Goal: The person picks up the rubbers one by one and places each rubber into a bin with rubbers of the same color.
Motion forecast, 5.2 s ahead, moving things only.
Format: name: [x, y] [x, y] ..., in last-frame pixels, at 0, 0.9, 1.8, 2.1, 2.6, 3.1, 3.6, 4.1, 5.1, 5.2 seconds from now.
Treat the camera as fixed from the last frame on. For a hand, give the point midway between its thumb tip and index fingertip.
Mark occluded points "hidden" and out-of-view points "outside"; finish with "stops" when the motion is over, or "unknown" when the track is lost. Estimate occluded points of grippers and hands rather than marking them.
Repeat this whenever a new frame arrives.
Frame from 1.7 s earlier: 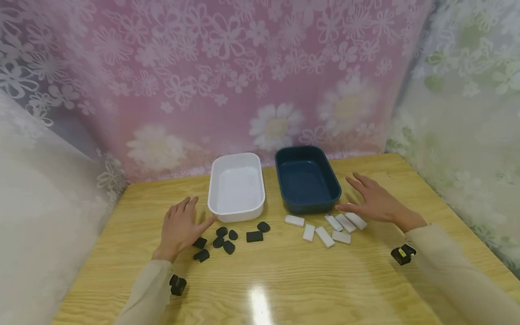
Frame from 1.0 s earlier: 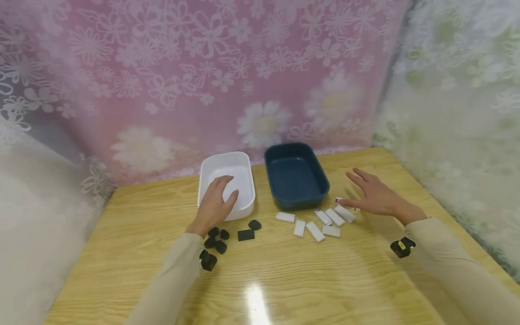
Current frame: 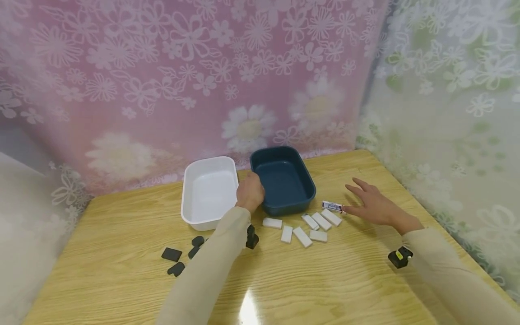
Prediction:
white rubber with printed sleeve: [332, 207] [334, 206] [337, 192] [330, 176] [294, 171] [282, 173] [279, 176] stops
right hand: [349, 196] [341, 208] [344, 196] [338, 180] [302, 174] [291, 174] [288, 177] [290, 183] [314, 172] [320, 174]

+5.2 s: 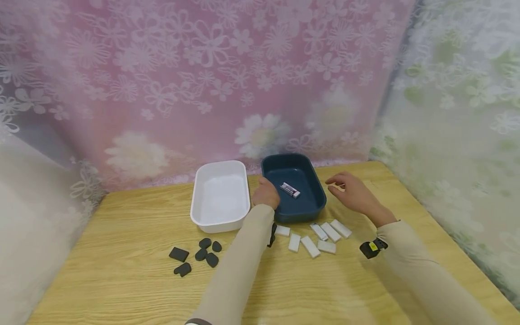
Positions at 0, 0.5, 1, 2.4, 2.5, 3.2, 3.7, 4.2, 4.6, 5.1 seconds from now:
white rubber: [341, 228] [341, 228] [341, 229] [326, 188] [317, 186] [285, 189] [282, 197] [281, 198] [281, 197] [285, 200]
right hand: [332, 186] [346, 217] [346, 230] [334, 189] [325, 187] [292, 192] [289, 198] [289, 200] [288, 199] [306, 187]

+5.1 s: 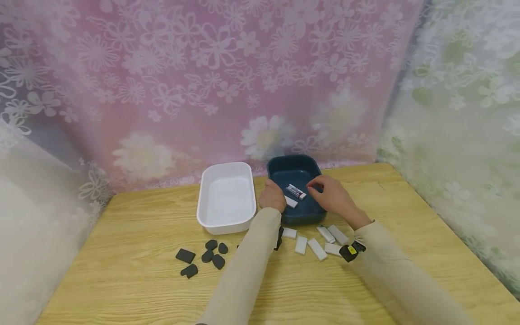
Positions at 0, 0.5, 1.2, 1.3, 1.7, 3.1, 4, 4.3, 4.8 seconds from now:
white rubber: [338, 235] [338, 235] [338, 235] [338, 235] [336, 233] [346, 197] [305, 192] [305, 195] [304, 200]
right hand: [312, 189] [338, 194] [342, 223] [340, 227] [337, 232] [350, 200] [310, 194] [310, 196] [311, 201]

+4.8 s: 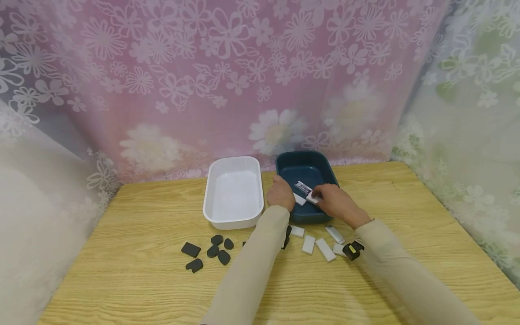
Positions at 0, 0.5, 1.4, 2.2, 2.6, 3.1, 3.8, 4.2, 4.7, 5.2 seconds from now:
white rubber: [339, 249] [339, 249] [339, 249] [339, 249] [339, 249] [341, 251] [337, 231] [327, 199] [314, 182] [311, 181]
right hand: [320, 199] [321, 201] [317, 198] [340, 219] [345, 253] [346, 252] [343, 233] [333, 202] [321, 183] [318, 182]

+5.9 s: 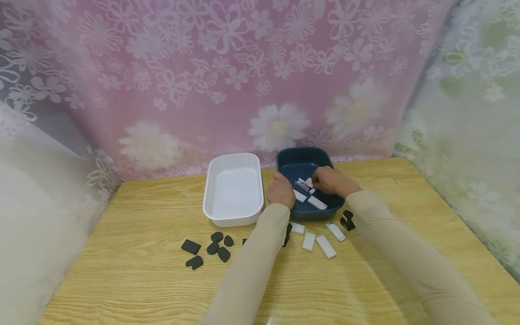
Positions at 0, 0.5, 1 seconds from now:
right hand: [319, 186] [320, 183] [343, 200]

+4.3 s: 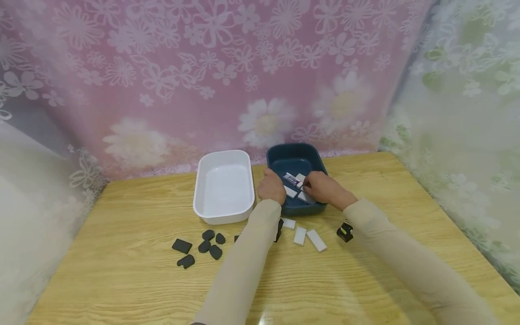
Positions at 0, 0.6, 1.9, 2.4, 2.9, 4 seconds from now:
white rubber: [316, 240] [316, 240] [317, 237] [321, 187] [299, 157] [289, 170]
right hand: [310, 189] [321, 195] [322, 238] [326, 188] [306, 155] [294, 169]

